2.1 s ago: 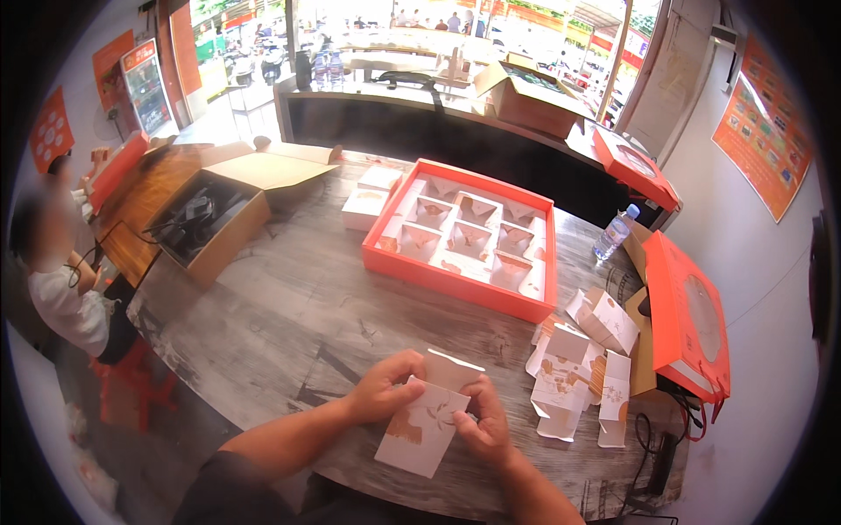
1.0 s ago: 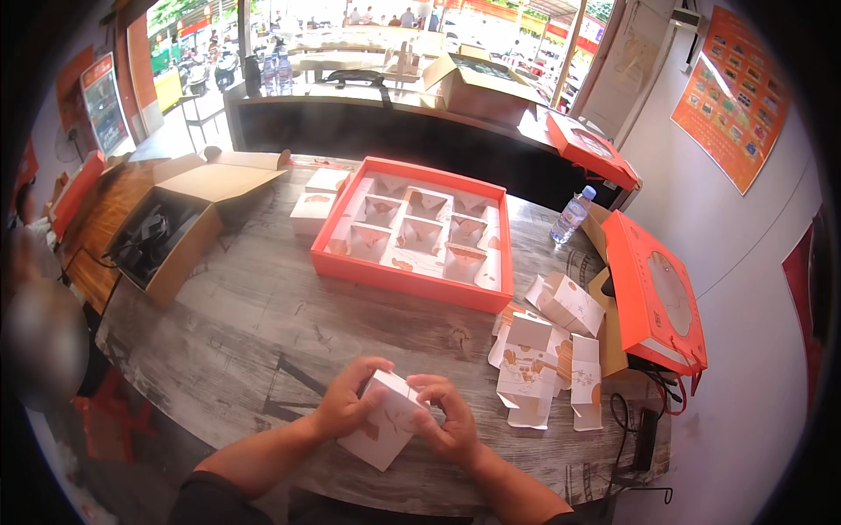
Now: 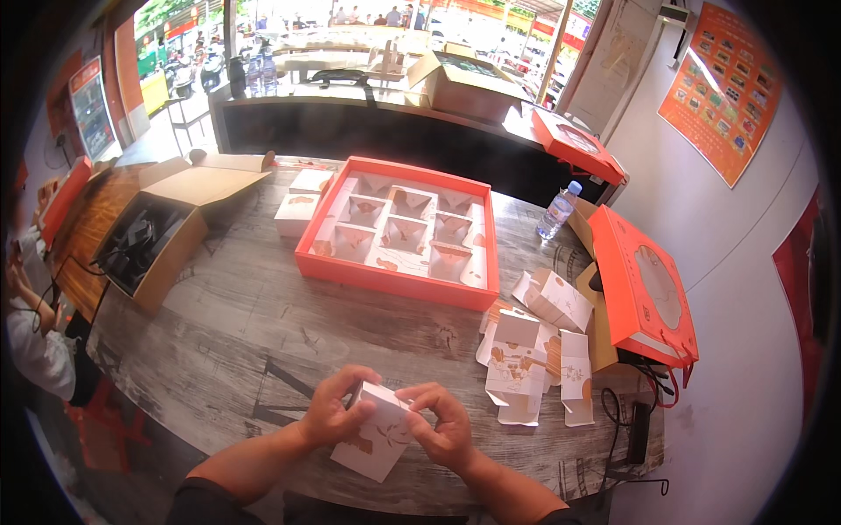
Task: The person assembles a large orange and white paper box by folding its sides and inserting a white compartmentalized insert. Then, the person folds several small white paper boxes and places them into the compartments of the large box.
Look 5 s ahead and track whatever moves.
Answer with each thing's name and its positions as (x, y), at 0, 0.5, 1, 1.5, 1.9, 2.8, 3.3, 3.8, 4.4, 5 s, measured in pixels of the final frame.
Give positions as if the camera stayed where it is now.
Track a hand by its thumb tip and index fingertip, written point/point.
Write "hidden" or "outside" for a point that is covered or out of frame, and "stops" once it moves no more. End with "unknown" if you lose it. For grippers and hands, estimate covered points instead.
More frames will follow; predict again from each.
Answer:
small white paper box with orange print: (374, 432) (377, 429) (372, 418) (387, 424) (394, 429) (404, 378) (389, 395) (389, 402) (387, 394) (391, 388)
left hand: (374, 407)/(373, 379) (373, 405)/(374, 377) (361, 383)/(372, 364) (375, 400)/(378, 366) (373, 400)/(382, 375) (378, 404)/(376, 360) (372, 400)/(372, 379) (376, 397)/(370, 380) (372, 396)/(371, 367) (378, 405)/(372, 386)
right hand: (405, 416)/(411, 411) (407, 412)/(411, 407) (393, 421)/(399, 391) (415, 402)/(412, 376) (420, 398)/(413, 380) (422, 404)/(440, 356) (408, 412)/(414, 377) (408, 411)/(417, 386) (402, 414)/(415, 392) (409, 406)/(415, 397)

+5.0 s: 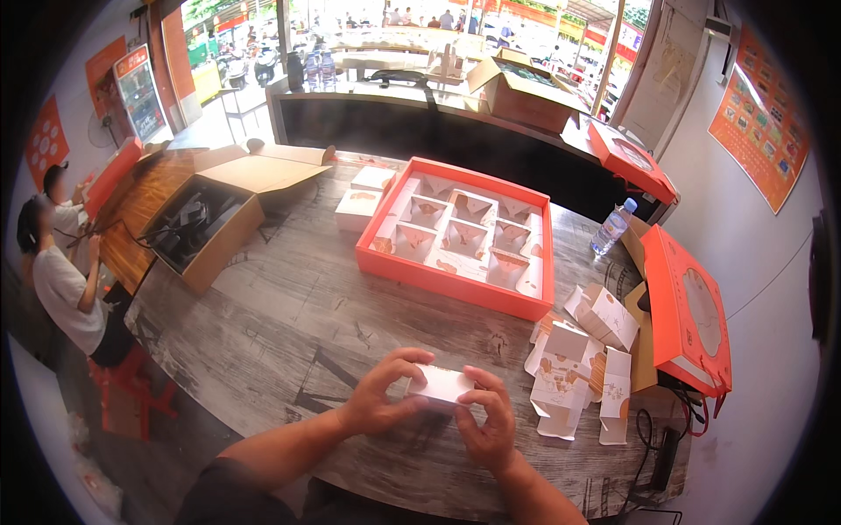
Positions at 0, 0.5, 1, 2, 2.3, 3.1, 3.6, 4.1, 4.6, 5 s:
small white paper box with orange print: (440, 388) (442, 389) (436, 391) (313, 245) (338, 235) stops
flat white box blank with orange circle: (615, 395) (615, 395) (615, 395) (615, 395) (615, 395) (615, 395) (615, 395) (625, 393) (568, 381) (431, 313)
left hand: (424, 404)/(421, 385) (423, 405)/(418, 390) (415, 397)/(419, 368) (299, 267)/(296, 241) (315, 250)/(320, 232) (478, 329)/(512, 303) (590, 396)/(614, 391) (600, 385)/(616, 389) (526, 358)/(544, 355) (382, 331)/(390, 317)
right hand: (454, 408)/(462, 399) (452, 410)/(460, 402) (450, 414)/(460, 378) (446, 412)/(455, 372) (447, 411)/(457, 368) (417, 419)/(425, 415) (403, 418)/(399, 395) (413, 414)/(411, 404) (424, 409)/(432, 396) (467, 386)/(500, 352)

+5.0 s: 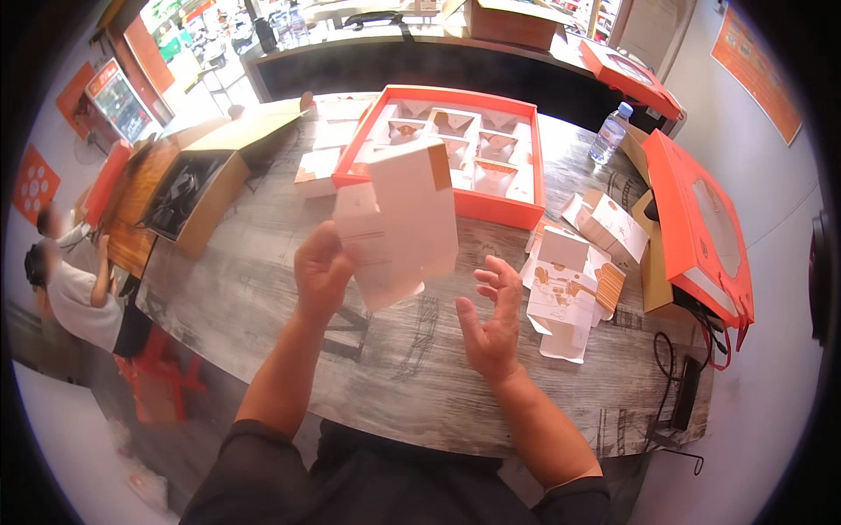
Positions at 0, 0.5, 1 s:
flat white box blank with orange circle: (401, 223) (448, 287) (447, 292)
left hand: (354, 250)/(361, 234) (426, 332)/(435, 289) (423, 300)/(418, 256)
right hand: (455, 302)/(486, 261) (432, 360)/(456, 274) (458, 347)/(457, 284)

